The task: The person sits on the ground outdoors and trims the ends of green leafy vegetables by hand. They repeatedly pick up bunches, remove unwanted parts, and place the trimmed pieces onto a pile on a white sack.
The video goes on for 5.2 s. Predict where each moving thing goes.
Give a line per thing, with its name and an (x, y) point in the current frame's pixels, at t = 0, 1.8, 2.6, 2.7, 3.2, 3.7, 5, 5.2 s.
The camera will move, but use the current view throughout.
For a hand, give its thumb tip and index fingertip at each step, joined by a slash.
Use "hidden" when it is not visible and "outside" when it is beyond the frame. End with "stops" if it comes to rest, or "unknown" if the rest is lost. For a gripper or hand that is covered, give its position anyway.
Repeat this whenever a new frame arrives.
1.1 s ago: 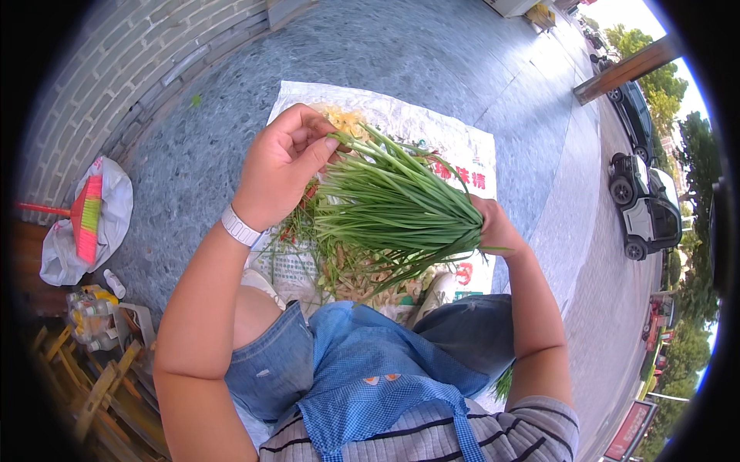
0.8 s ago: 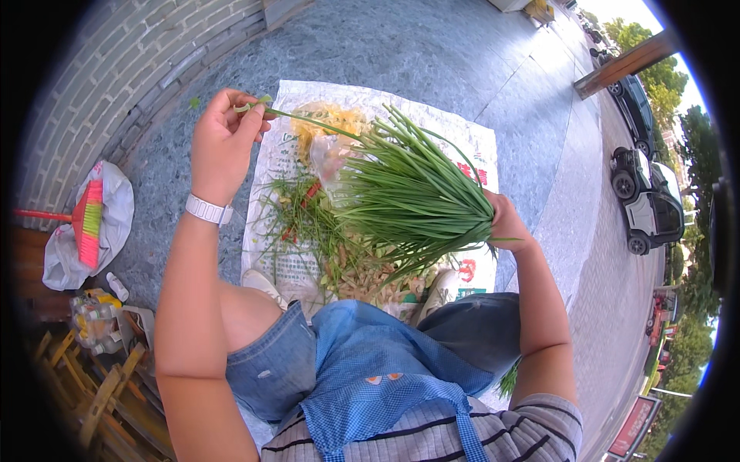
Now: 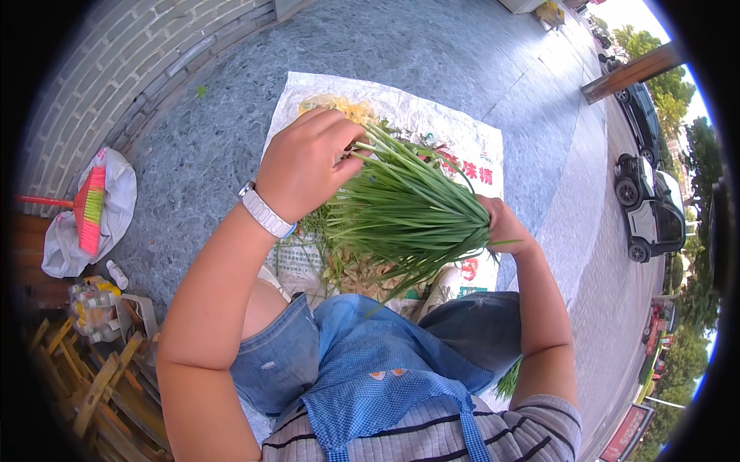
bunch of green garlic chives: (416, 208) (422, 200) (423, 198) stops
left hand: (354, 153)/(355, 139) (336, 148)/(345, 144) (354, 177)/(341, 166) (337, 180)/(322, 169) (352, 179)/(351, 170) (344, 184)/(347, 176) (346, 157)/(328, 160) (351, 154)/(343, 159)
right hand: (462, 235)/(462, 212) (464, 221)/(465, 197) (467, 214)/(465, 194) (470, 212)/(467, 193) (472, 210)/(467, 192) (477, 204)/(472, 187) stops

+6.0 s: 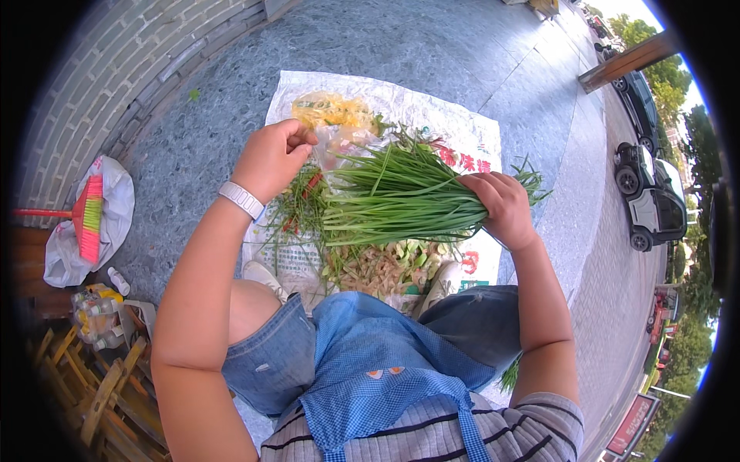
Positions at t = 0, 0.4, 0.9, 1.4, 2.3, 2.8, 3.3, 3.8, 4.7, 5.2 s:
bunch of green garlic chives: (419, 198) (419, 198) (425, 195) (426, 190) (430, 185) (432, 186) (433, 185) (433, 184) (435, 182) (428, 188)
left hand: (315, 141)/(312, 142) (337, 151)/(320, 159) (313, 133)/(298, 149) (326, 191)/(345, 185) (350, 189)/(340, 173) (354, 203)/(354, 184) (350, 188)/(348, 182) (340, 182)/(344, 177) (349, 140)/(349, 131) (355, 145)/(362, 149)
right hand: (472, 199)/(463, 179) (471, 200)/(465, 180) (479, 197)/(471, 178) (481, 193)/(475, 172) (483, 189)/(481, 169) (484, 189)/(482, 170) (483, 191)/(481, 170) (484, 190)/(482, 169) (476, 198)/(482, 167) (466, 207)/(469, 176)

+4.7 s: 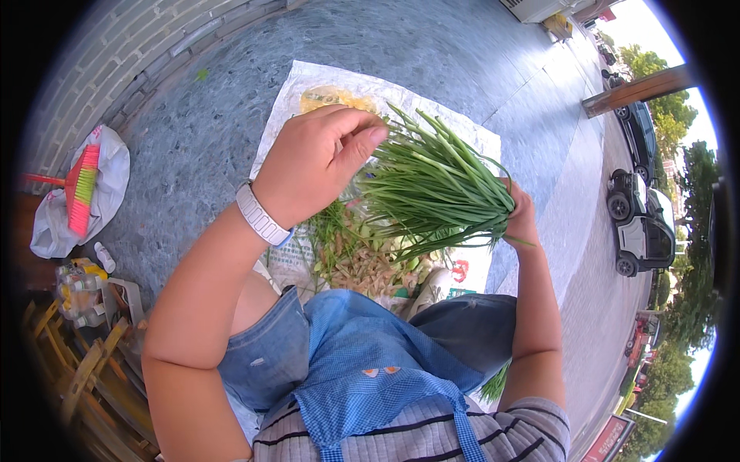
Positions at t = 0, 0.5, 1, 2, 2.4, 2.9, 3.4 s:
bunch of green garlic chives: (442, 188) (434, 194) (437, 193) (435, 188) (433, 185) (440, 183) (425, 199)
left hand: (376, 136)/(375, 128) (379, 142)/(384, 147) (375, 134)/(381, 143) (368, 157)/(370, 147) (338, 144)/(340, 135) (329, 116)/(316, 112) (409, 139)/(392, 124)
right hand: (480, 208)/(489, 179) (470, 215)/(476, 186) (471, 217)/(478, 187) (471, 219)/(478, 184) (471, 215)/(478, 185) (474, 216)/(480, 189) (454, 223)/(457, 192)

